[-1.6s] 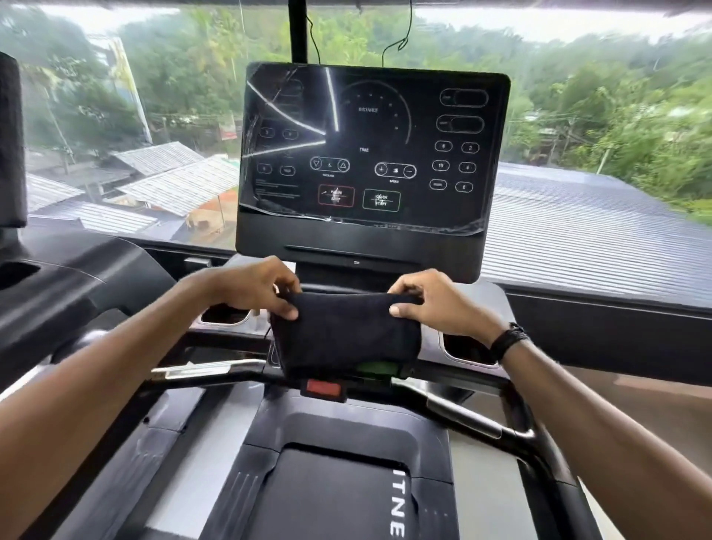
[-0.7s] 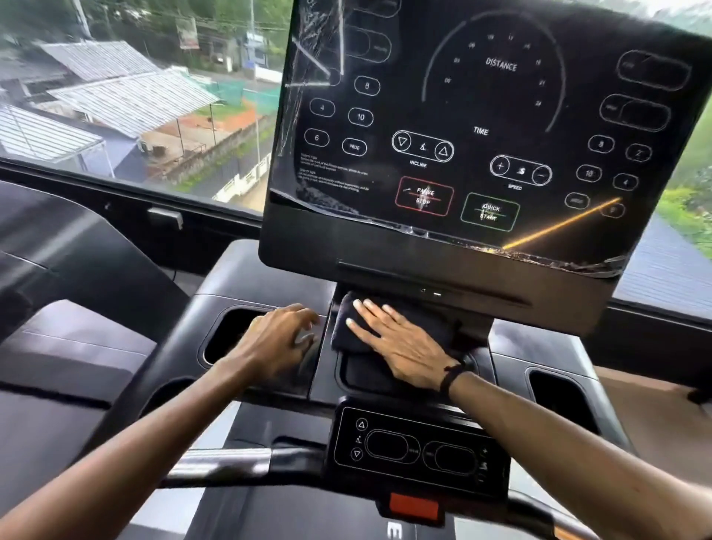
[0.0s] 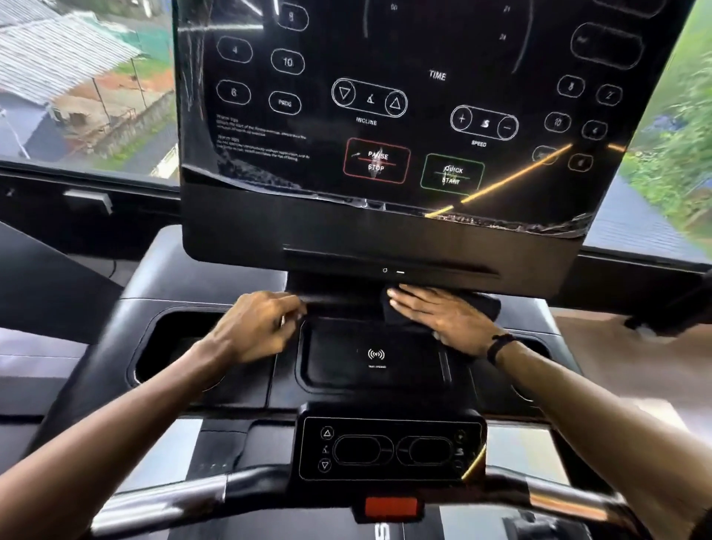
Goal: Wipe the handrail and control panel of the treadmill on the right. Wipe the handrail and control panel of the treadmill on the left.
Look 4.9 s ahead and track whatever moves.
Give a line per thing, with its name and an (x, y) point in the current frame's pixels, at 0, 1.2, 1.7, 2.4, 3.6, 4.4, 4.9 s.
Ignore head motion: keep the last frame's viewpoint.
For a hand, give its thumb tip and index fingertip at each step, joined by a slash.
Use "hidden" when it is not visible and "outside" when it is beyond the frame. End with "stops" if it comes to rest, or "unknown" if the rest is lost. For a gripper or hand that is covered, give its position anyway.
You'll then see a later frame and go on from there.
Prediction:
dark grey and green cleaning cloth: (442, 308) (475, 376) outside hidden hidden hidden hidden
left hand: (291, 321)/(300, 318) (280, 378)/(288, 374) outside unknown
right hand: (453, 326)/(396, 296) (463, 364)/(430, 336) outside unknown

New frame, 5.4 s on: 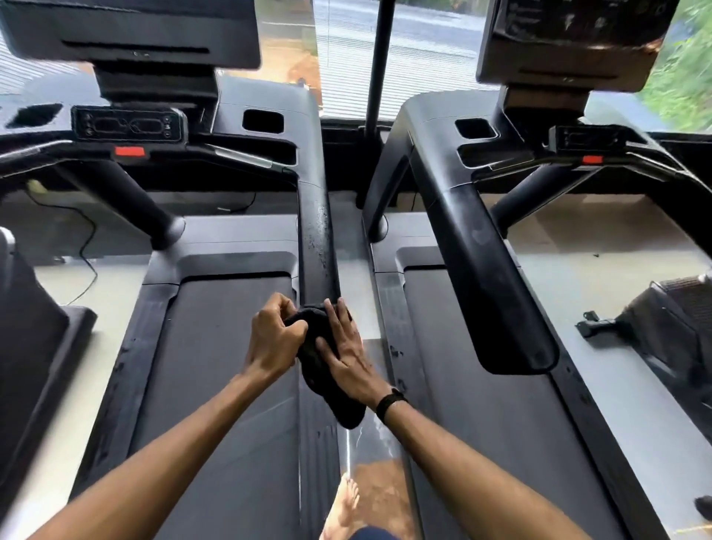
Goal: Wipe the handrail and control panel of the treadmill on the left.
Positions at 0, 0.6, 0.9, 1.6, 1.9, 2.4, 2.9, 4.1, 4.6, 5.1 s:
dark grey and green cleaning cloth: (324, 359) (346, 354) (324, 321) (334, 320) (322, 271) (340, 280) (320, 243) (318, 204) (330, 233) (319, 179)
left hand: (297, 326)/(291, 319) (292, 304)/(283, 302) (289, 299)/(283, 315) (267, 258)/(277, 268) (274, 242)/(281, 252) (291, 234)/(286, 237) (279, 220)/(279, 240) (286, 204)/(287, 216) (284, 202)/(283, 210) (289, 201)/(282, 207)
right hand: (315, 338)/(326, 299) (347, 324)/(350, 331) (310, 291)/(344, 279) (319, 302)/(347, 295) (302, 253)/(331, 242) (334, 252)/(334, 273) (302, 232)/(326, 218) (313, 191)/(330, 185) (326, 220)/(332, 218) (312, 166)/(324, 163)

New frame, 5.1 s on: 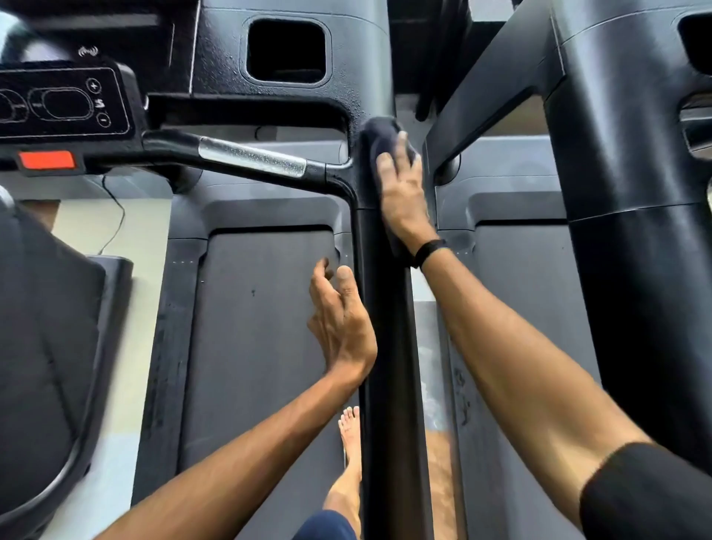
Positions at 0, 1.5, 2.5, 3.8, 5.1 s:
dark grey and green cleaning cloth: (388, 178) (418, 336) outside (375, 337) (372, 97)
left hand: (339, 272)/(326, 256) (337, 269)/(323, 250) (361, 505)/(342, 449) (287, 249)/(296, 241) (331, 119)/(336, 31)
right hand: (379, 159)/(399, 140) (419, 314)/(403, 309) outside/(432, 509) (341, 283)/(388, 242) (366, 40)/(397, 48)

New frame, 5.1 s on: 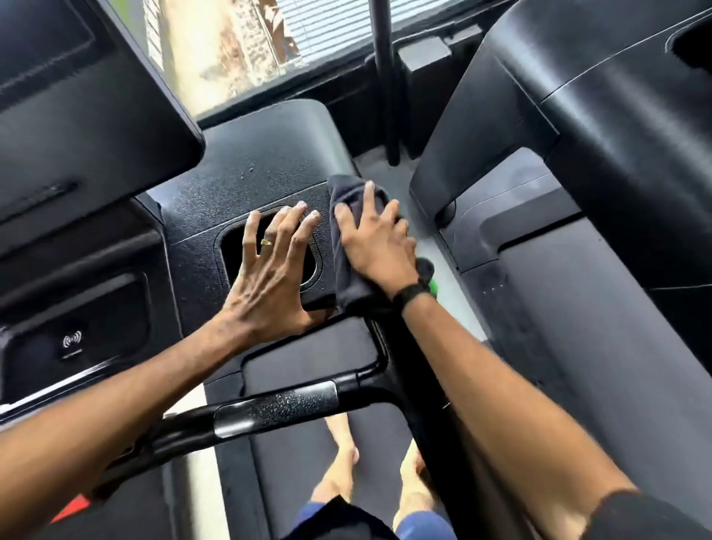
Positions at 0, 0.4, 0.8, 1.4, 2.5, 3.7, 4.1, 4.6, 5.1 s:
dark grey and green cleaning cloth: (367, 247) (434, 299) (366, 277) (382, 231) (349, 222) (327, 136) (358, 227) (270, 147) (259, 170)
left hand: (338, 305)/(309, 217) (343, 297)/(311, 217) (280, 230)/(284, 179) (279, 227)/(254, 144) (279, 226)/(245, 130) (279, 224)/(242, 129) (280, 225)/(244, 130) (231, 242)/(197, 166) (171, 284)/(187, 240)
right hand: (342, 204)/(373, 186) (419, 271)/(425, 280) (328, 226)/(375, 206) (368, 192)/(383, 209) (321, 190)/(365, 180) (296, 105)/(323, 105) (340, 186)/(377, 182) (230, 150)/(237, 138) (208, 187)/(246, 130)

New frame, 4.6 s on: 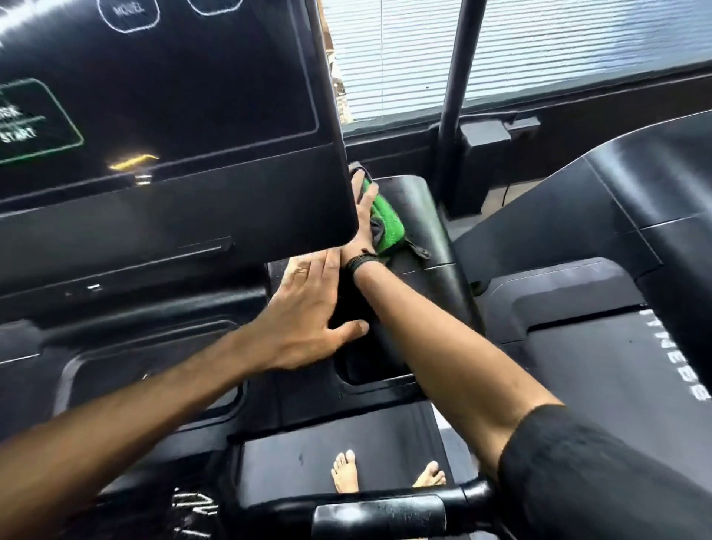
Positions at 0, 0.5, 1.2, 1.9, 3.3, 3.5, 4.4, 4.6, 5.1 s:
dark grey and green cleaning cloth: (380, 220) (373, 244) (378, 371) (402, 373) hidden (350, 388) (302, 349) (314, 372) (387, 220)
left hand: (365, 331)/(333, 240) (308, 372)/(312, 315) (285, 332)/(293, 345) (298, 378)/(283, 344) unknown
right hand: (345, 217)/(347, 204) (321, 252)/(365, 203) (364, 391)/(355, 346) (341, 349)/(362, 364) unknown

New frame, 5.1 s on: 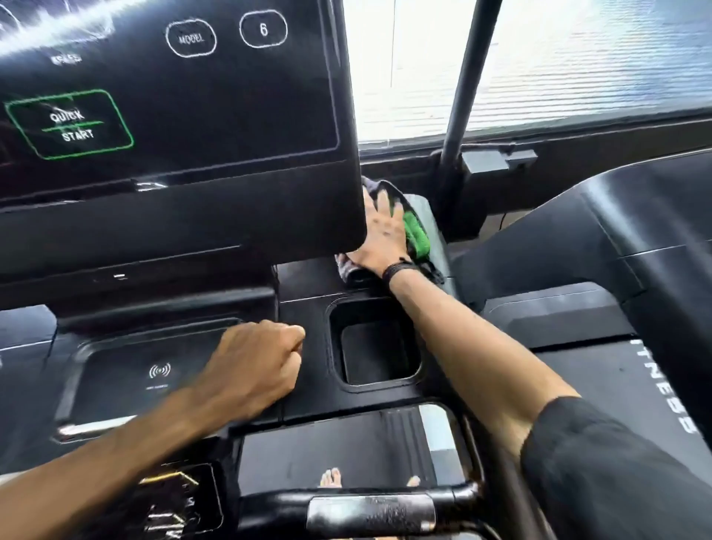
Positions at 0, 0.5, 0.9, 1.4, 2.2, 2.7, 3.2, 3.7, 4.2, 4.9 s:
dark grey and green cleaning cloth: (392, 232) (455, 314) (413, 382) (351, 436) (298, 527) (319, 508) (344, 503) (368, 504) (409, 513) (423, 509)
left hand: (291, 350)/(284, 359) (301, 375)/(299, 388) (316, 394)/(316, 410) (182, 482)/(211, 482) (235, 433)/(239, 433) (247, 410)/(233, 439) (240, 422)/(225, 461) (238, 422)/(219, 470) (238, 418)/(219, 462) (241, 412)/(221, 453)
right hand: (334, 243)/(354, 209) (433, 310)/(454, 283) (356, 393)/(372, 353) (382, 361)/(350, 391) outside/(286, 496) (284, 539)/(308, 506) (322, 534)/(338, 503) outside/(366, 492) outside/(402, 489) (394, 539)/(416, 495)

